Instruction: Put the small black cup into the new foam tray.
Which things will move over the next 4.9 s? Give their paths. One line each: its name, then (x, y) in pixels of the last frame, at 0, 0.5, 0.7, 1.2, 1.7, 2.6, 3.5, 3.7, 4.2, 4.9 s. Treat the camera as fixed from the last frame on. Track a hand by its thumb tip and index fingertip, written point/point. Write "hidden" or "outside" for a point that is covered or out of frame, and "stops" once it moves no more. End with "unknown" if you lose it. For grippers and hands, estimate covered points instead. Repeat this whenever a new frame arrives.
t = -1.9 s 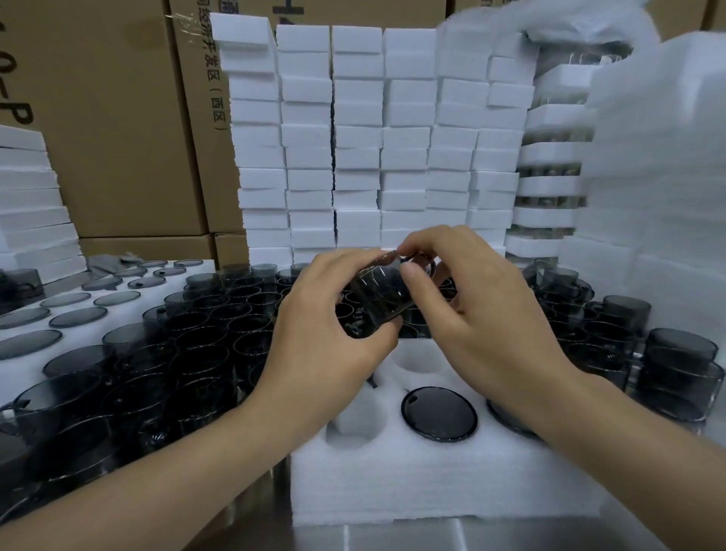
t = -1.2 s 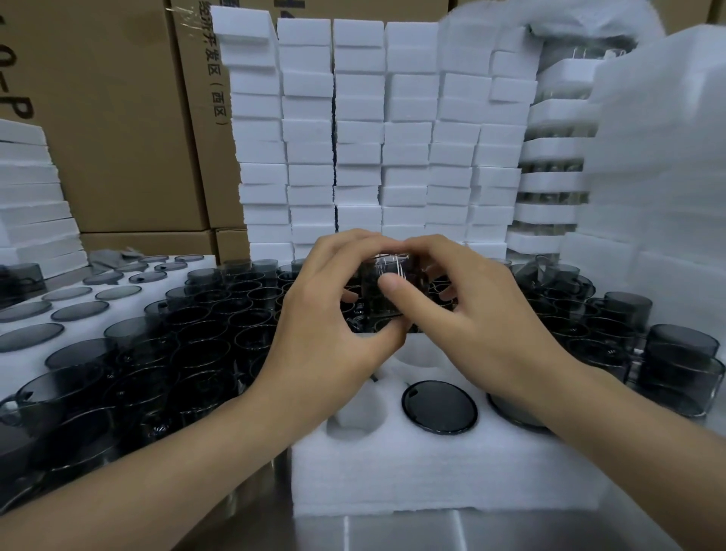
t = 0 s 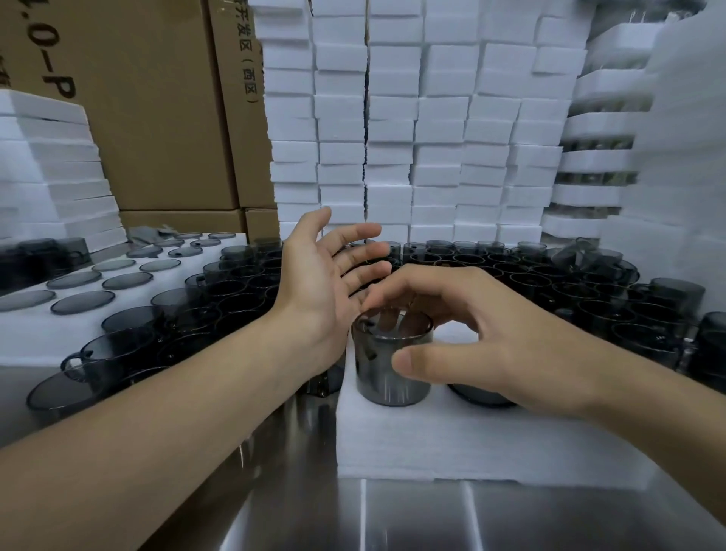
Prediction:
small smoky black glass cup: (392, 357) (396, 366) (396, 366) (391, 372) (392, 380) stops
small smoky black glass cup: hidden hidden hidden hidden hidden (432, 272) (415, 241) (419, 232) (424, 221) (426, 210)
left hand: (329, 213)/(381, 236) (338, 212)/(386, 237) (342, 212)/(389, 239) (344, 213)/(390, 240) (360, 219)/(401, 246) (413, 271)/(426, 238) (408, 284)/(409, 209) (411, 275)/(408, 201) (443, 259)/(400, 184) (392, 226)/(395, 181)
right hand: (393, 355)/(367, 321) (387, 400)/(388, 342) (387, 398)/(386, 342) (373, 375)/(371, 349) (386, 323)/(374, 326) (447, 282)/(445, 279) (426, 276)/(442, 219) (431, 267)/(443, 220) (456, 236)/(460, 199) (472, 225)/(456, 235)

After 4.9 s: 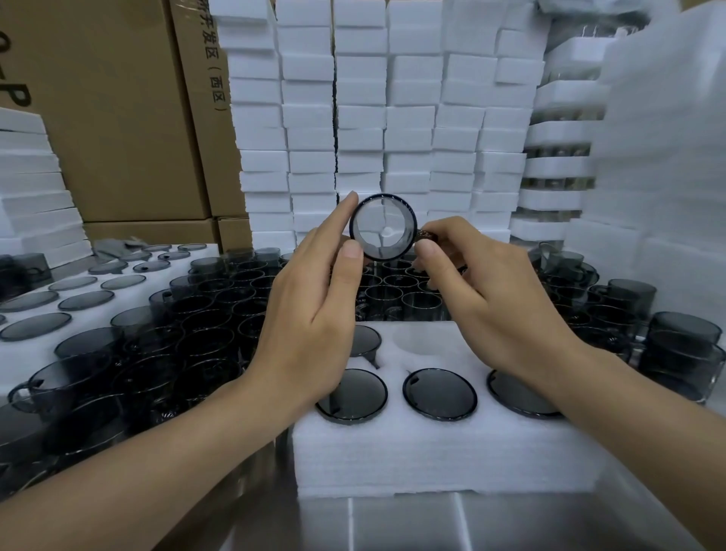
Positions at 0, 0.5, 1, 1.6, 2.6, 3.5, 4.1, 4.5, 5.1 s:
small smoky black glass cup: (383, 226) (383, 228) (387, 231) (382, 239) (402, 263) (404, 267) (397, 251) (407, 266) (418, 311)
left hand: (349, 243)/(353, 197) (364, 250)/(353, 194) (372, 263)/(367, 194) (383, 272)/(364, 200) (399, 294)/(376, 243) (388, 296)/(392, 228) (390, 296)/(379, 224) (405, 300)/(394, 228) (361, 312)/(402, 262)
right hand: (427, 241)/(416, 248) (426, 242)/(412, 251) (423, 249)/(409, 250) (403, 277)/(411, 217) (406, 295)/(402, 220) (406, 300)/(390, 234) (414, 286)/(416, 225) (402, 299)/(398, 239) (395, 299)/(438, 316)

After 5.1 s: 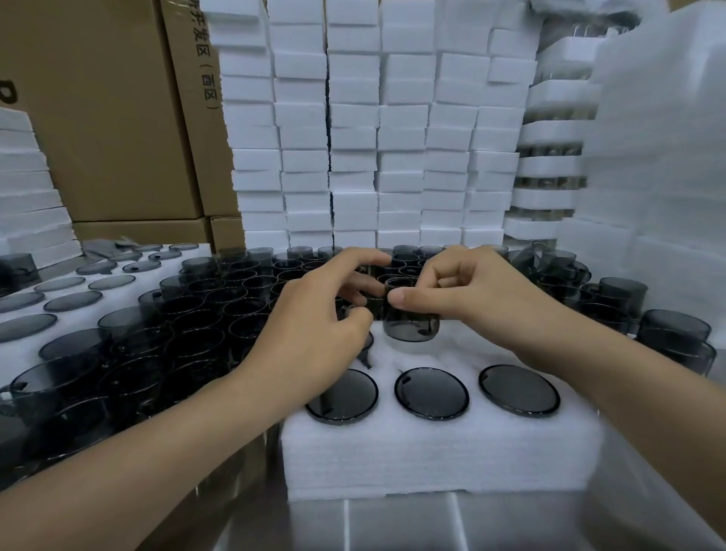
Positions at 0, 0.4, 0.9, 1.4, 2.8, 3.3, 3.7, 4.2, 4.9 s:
small smoky black glass cup: (411, 310) (412, 325) (409, 332) (408, 338) (416, 337) stops
left hand: (353, 312)/(394, 261) (355, 314)/(398, 301) (359, 313)/(395, 316) (348, 296)/(359, 257) (346, 316)/(317, 350) (358, 320)/(314, 346) (359, 317)/(311, 341) (337, 304)/(322, 327) (300, 318)/(360, 288)
right hand: (387, 298)/(431, 315) (392, 322)/(437, 325) (401, 348)/(431, 340) (395, 348)/(400, 331) (385, 337)/(402, 338) (385, 337)/(402, 339) (386, 335)/(403, 339) (385, 336)/(403, 338) (385, 331)/(401, 327)

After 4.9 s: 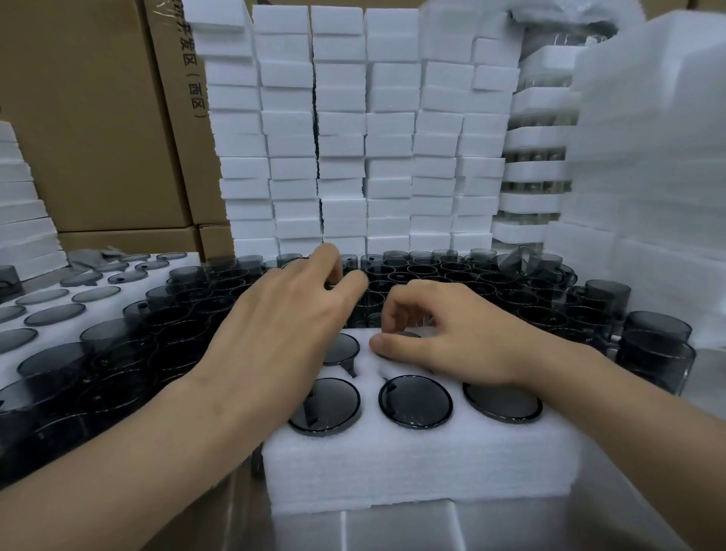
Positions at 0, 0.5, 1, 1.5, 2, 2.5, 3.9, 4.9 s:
small smoky black glass cup: hidden (356, 261) (357, 248) (383, 230) (384, 245) (368, 267) (365, 276) (455, 312)
left hand: (286, 328)/(345, 296) (331, 297)/(375, 297) (348, 285)/(333, 209) (366, 293)/(342, 204) (373, 291)/(350, 209) (370, 304)/(351, 236) (357, 309)/(338, 239) (353, 309)/(363, 280)
right hand: (371, 339)/(387, 334) (384, 290)/(389, 309) (390, 272)/(394, 284) (407, 250)/(390, 293) (400, 274)/(396, 309) (425, 267)/(402, 253) (382, 303)/(382, 246) (420, 274)/(431, 290)

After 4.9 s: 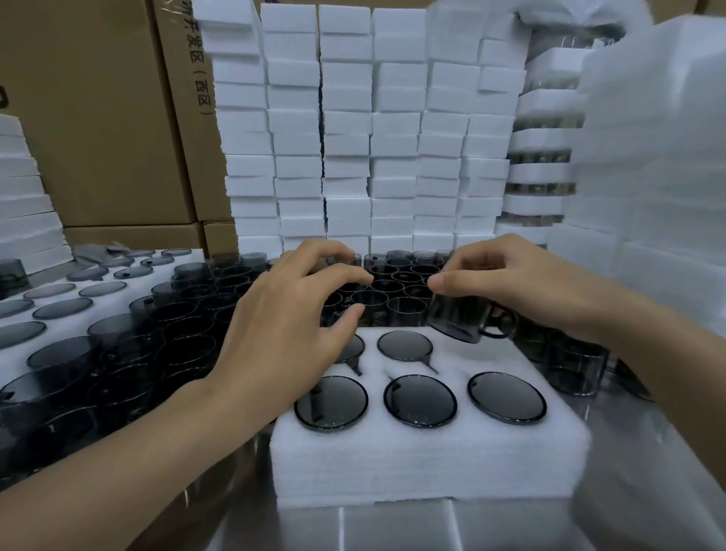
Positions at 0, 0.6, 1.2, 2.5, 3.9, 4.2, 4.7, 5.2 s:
small smoky black glass cup: (459, 312) (473, 332) (472, 338) hidden hidden hidden (464, 342) (464, 342)
left hand: (358, 308)/(369, 280) (353, 305)/(366, 302) (353, 305)/(367, 306) (353, 303)/(367, 306) (352, 302)/(368, 299) (353, 303)/(366, 301) (354, 302)/(369, 297) (402, 303)/(417, 283)
right hand: (427, 274)/(436, 290) (431, 330)/(463, 315) (439, 341)/(450, 318) (395, 278)/(416, 322) (358, 329)/(344, 313) (366, 322)/(349, 303) (438, 206)/(377, 244) (493, 207)/(466, 256)

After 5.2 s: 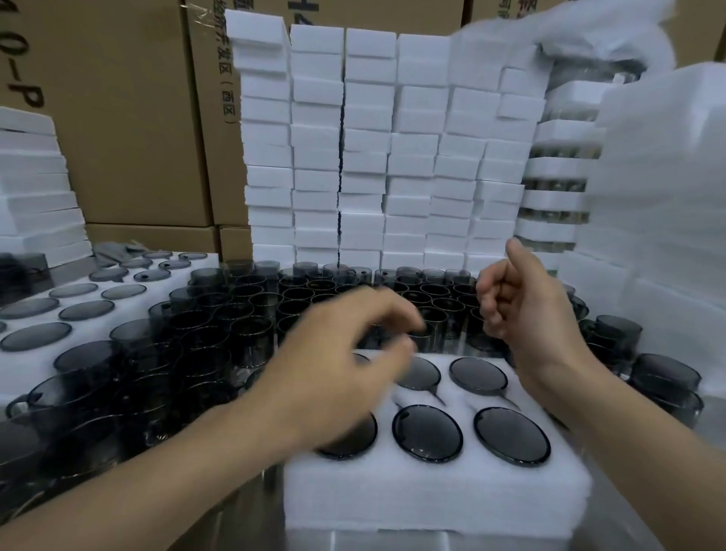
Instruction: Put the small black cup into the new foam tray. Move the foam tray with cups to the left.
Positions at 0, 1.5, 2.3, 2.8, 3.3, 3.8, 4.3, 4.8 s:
small smoky black glass cup: (349, 436) hidden hidden hidden hidden hidden (139, 215) (139, 215)
small smoky black glass cup: (416, 373) hidden hidden hidden hidden hidden (120, 199) (120, 199)
small smoky black glass cup: (478, 375) hidden hidden hidden hidden (143, 191) stops
white six-hole foam tray: (433, 444) hidden hidden hidden hidden (132, 140) stops

